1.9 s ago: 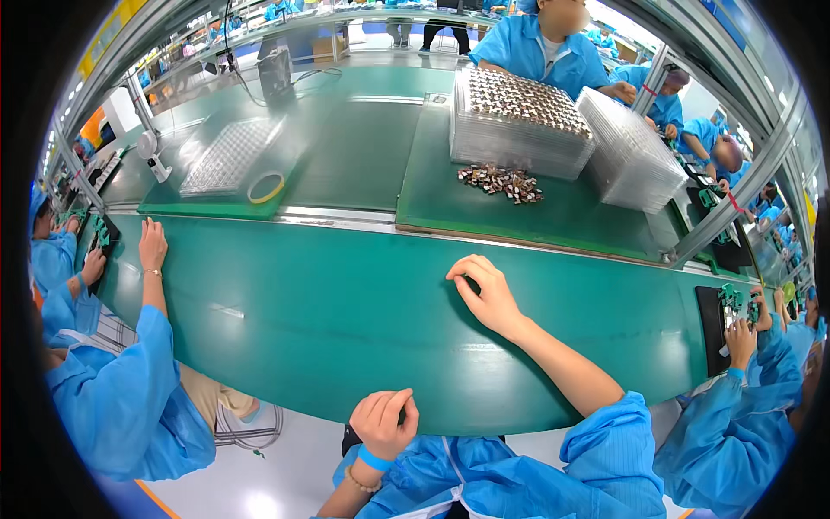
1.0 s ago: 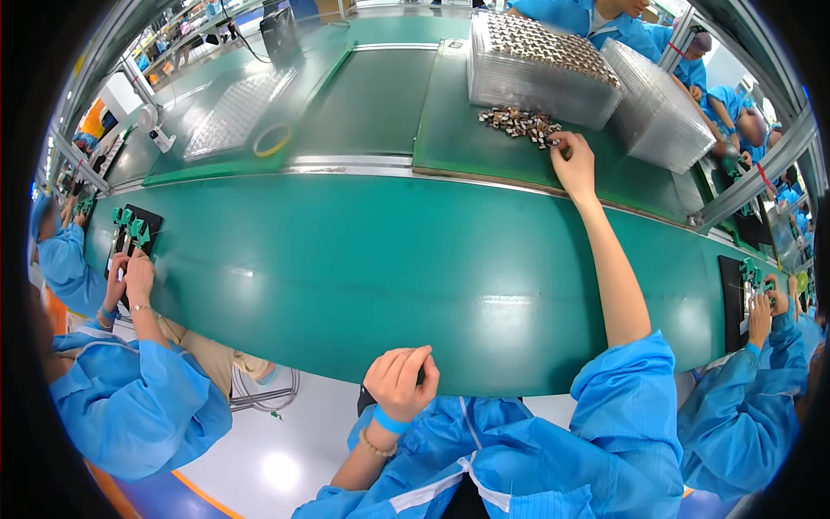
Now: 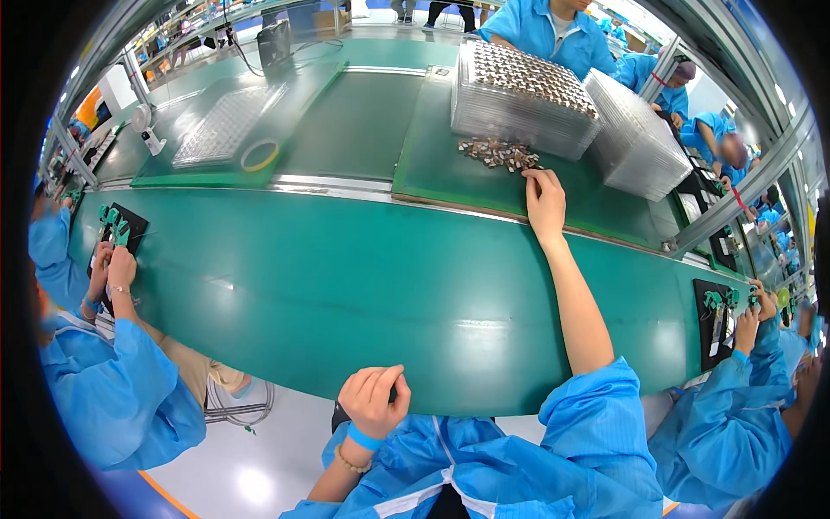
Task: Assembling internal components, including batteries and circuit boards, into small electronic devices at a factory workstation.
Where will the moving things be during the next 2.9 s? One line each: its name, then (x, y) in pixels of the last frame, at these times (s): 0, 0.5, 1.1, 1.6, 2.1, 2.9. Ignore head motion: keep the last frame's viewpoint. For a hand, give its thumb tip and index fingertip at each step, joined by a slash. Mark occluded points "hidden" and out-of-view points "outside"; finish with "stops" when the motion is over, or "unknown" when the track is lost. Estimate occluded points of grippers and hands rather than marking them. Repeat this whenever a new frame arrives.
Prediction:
left hand: (394, 374)/(398, 369) (394, 376)/(397, 370) (396, 377)/(400, 371) (404, 377)/(403, 369) (413, 370)/(414, 364) (419, 372)/(419, 367)
right hand: (530, 178)/(526, 174) (527, 178)/(528, 172) (531, 179)/(532, 173) (532, 173)/(531, 167) (541, 173)/(539, 165) (544, 172)/(542, 162)

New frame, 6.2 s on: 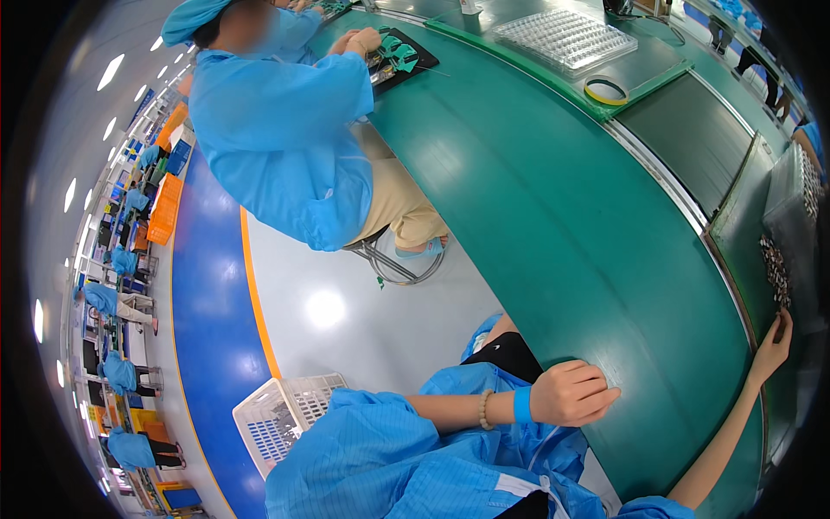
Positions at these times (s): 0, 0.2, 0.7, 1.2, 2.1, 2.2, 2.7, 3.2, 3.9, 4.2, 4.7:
black tray mat: (397, 64) (397, 64) (397, 64) (397, 64) (397, 64) (397, 64) (397, 64) (486, 160) (447, 123) (458, 131) (458, 131)
circuit board with green bracket: hidden hidden hidden hidden (369, 52) (369, 52) (369, 52) (442, 94) (413, 87) (428, 91) (424, 86)
circuit board with green bracket: hidden hidden hidden hidden (378, 65) (378, 65) (378, 65) (486, 139) (445, 113) (460, 126) (460, 126)
circuit board with green bracket: hidden hidden hidden hidden (388, 73) (388, 73) (388, 73) (530, 196) (455, 125) (489, 139) (489, 139)
small camera module: hidden hidden hidden hidden hidden hidden hidden hidden (489, 45) (464, 42) (457, 56)
left hand: (602, 395)/(613, 391) (604, 395)/(614, 391) (604, 393)/(614, 390) (604, 392)/(614, 389) (605, 393)/(614, 390) (605, 393)/(614, 390) (571, 376)/(584, 367) (398, 81)/(388, 80) (413, 104)/(405, 89) (444, 92)/(437, 79) (444, 71)/(450, 69)
right hand: (779, 318)/(783, 310) (780, 320)/(784, 310) (779, 319)/(784, 310) (779, 318)/(783, 308) (779, 318)/(783, 309) (779, 318)/(783, 309) (781, 312)/(786, 304) (773, 260)/(777, 252) (487, 42)/(497, 36) (461, 43)/(468, 37) (457, 60)/(459, 53)

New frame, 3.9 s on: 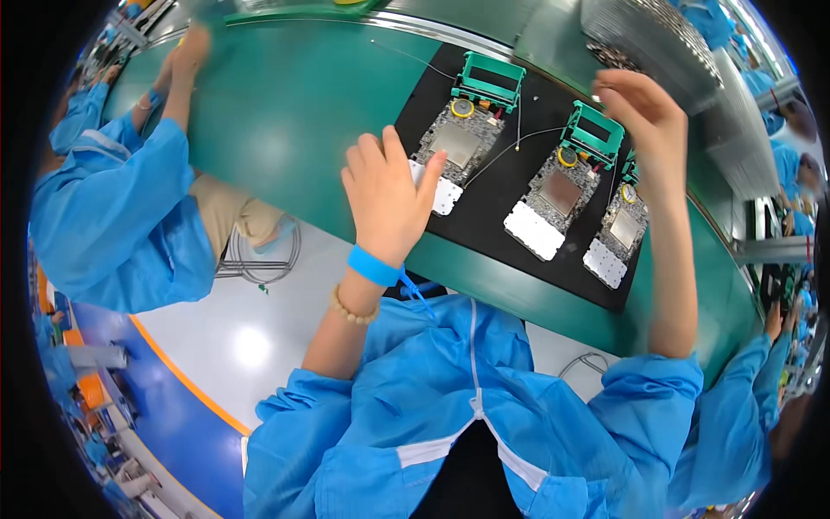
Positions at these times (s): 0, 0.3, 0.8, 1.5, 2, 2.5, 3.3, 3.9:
circuit board with green bracket: (460, 140) (456, 130) (461, 129) (459, 131) (459, 132) (446, 144) (426, 122) (426, 122)
circuit board with green bracket: (562, 188) (554, 187) (554, 187) (554, 187) (554, 187) (554, 187) (554, 187) (541, 170)
small camera module: (597, 91) (537, 67) (495, 74) (490, 73) (485, 80) (483, 95) hidden hidden
small camera module: hidden hidden hidden hidden hidden hidden (607, 47) (592, 90)
left hand: (432, 154)/(388, 128) (460, 120)/(425, 98) (480, 99)/(457, 83) (479, 96)/(457, 77) (477, 87)/(459, 70) (475, 98)/(460, 86) (500, 137)/(485, 115) (558, 150)/(538, 127)
right hand: (604, 93)/(600, 75) (545, 73)/(534, 56) (500, 80)/(494, 67) (496, 77)/(492, 68) (494, 83)/(492, 70) (490, 101)/(482, 75) (611, 51)/(607, 48) (605, 94)/(598, 86)

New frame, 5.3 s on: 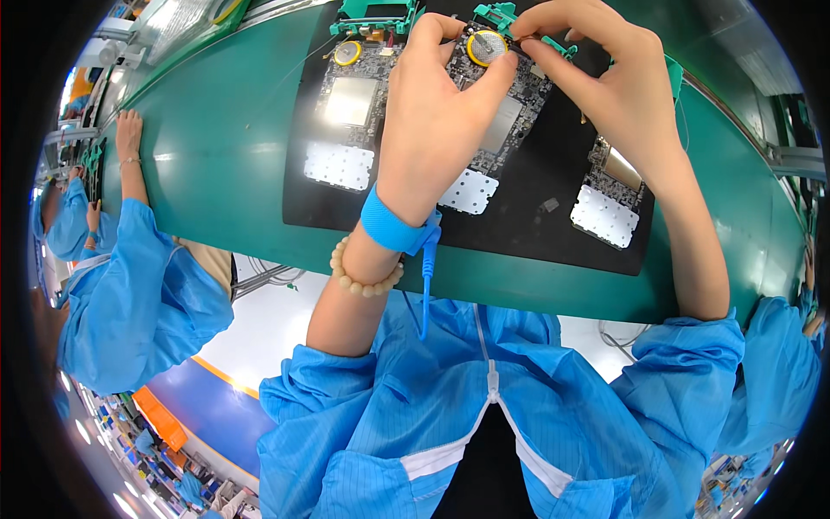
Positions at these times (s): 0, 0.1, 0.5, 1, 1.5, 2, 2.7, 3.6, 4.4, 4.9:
black tray mat: (480, 149) (480, 149) (480, 149) (480, 149) (480, 149) (480, 149) (480, 149) (480, 149) (480, 149) (492, 133)
circuit board with green bracket: (353, 101) (353, 101) (353, 101) (353, 101) (353, 101) (353, 101) (353, 101) (353, 101) (353, 101) (373, 97)
circuit board with green bracket: (499, 117) (498, 114) (503, 114) (500, 95) (487, 108) (487, 108) (487, 108) (487, 108) (487, 108) (475, 105)
circuit board with green bracket: (619, 169) (619, 169) (619, 169) (619, 169) (619, 169) (643, 160) (647, 163) (652, 164) (648, 168) (602, 154)
small camera module: hidden hidden hidden hidden outside (601, 21) (641, 92) (637, 86) (645, 104) hidden
left hand: (511, 59)/(472, 47) (510, 53)/(474, 43) (517, 66)/(486, 54) (504, 77)/(469, 53) (610, 161)/(585, 129) (635, 140)/(600, 94) (628, 112)/(607, 78) (628, 107)/(606, 75) (629, 106)/(604, 78) (367, 129)/(331, 109)
right hand: (536, 44)/(527, 23) (534, 49)/(525, 28) (527, 67)/(516, 40) outside outside outside (653, 99)/(642, 87) (649, 93)/(638, 81) (646, 116)/(638, 94) (633, 205)/(657, 191)

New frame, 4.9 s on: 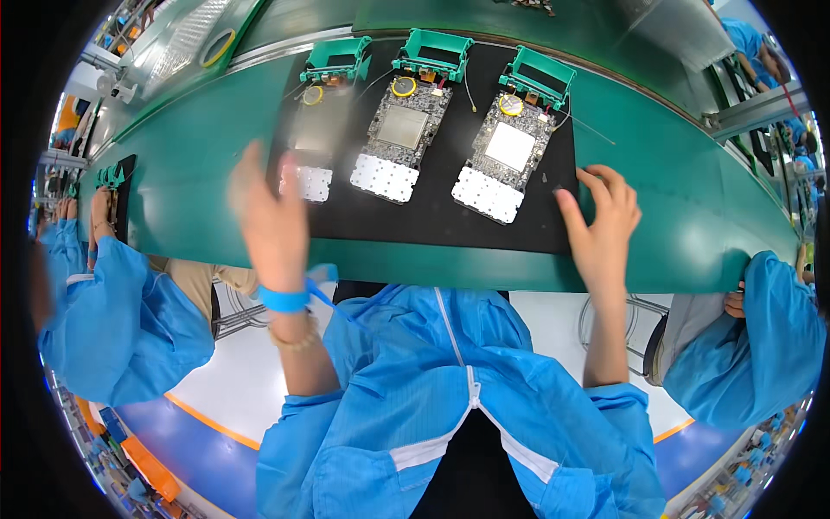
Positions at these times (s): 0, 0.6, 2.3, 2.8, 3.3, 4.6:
black tray mat: (421, 149) (620, 198) (751, 242) stops
circuit board with green bracket: (318, 130) (585, 164) hidden hidden hidden hidden
circuit board with green bracket: (403, 126) (644, 186) hidden hidden hidden hidden
circuit board with green bracket: (511, 143) (691, 213) hidden hidden hidden hidden
left hand: (302, 153)/(276, 140) (556, 196)/(528, 170) (539, 110)/(528, 91) (541, 121)/(532, 100) (536, 115)/(530, 94) (530, 131)/(518, 120)
right hand: (566, 193)/(589, 175) (693, 247)/(708, 233) unknown

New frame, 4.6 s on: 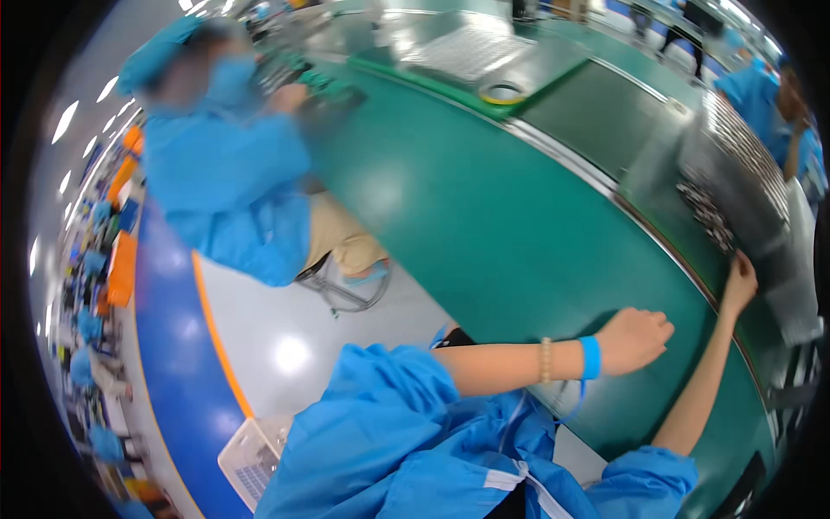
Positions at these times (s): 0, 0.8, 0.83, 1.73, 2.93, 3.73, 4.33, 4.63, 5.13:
black tray mat: (327, 110) (327, 110) (327, 110) (451, 222) (609, 351) stops
circuit board with green bracket: hidden (434, 120) (434, 120) (403, 138) (589, 333) (601, 328) stops
circuit board with green bracket: hidden (458, 139) (458, 139) (422, 164) (629, 353) stops
circuit board with green bracket: hidden (500, 169) (500, 169) (473, 213) (678, 387) stops
small camera module: hidden (727, 247) (728, 248) (747, 235) (656, 270) (631, 279) (626, 284) (624, 285) hidden
left hand: (659, 350)/(657, 338) (650, 357)/(656, 346) (650, 358)/(656, 347) (383, 141)/(386, 118) (600, 323)/(590, 278) (615, 297)/(603, 271) (616, 294)/(603, 271) (618, 289)/(604, 271) (605, 294)/(591, 276)
right hand: (738, 256)/(739, 251) (729, 251)/(733, 247) (729, 251)/(733, 247) (747, 238)/(748, 231) (658, 277)/(657, 262) (632, 286)/(631, 272) (629, 293)/(630, 280) (625, 294)/(626, 280) (699, 221)/(695, 208)

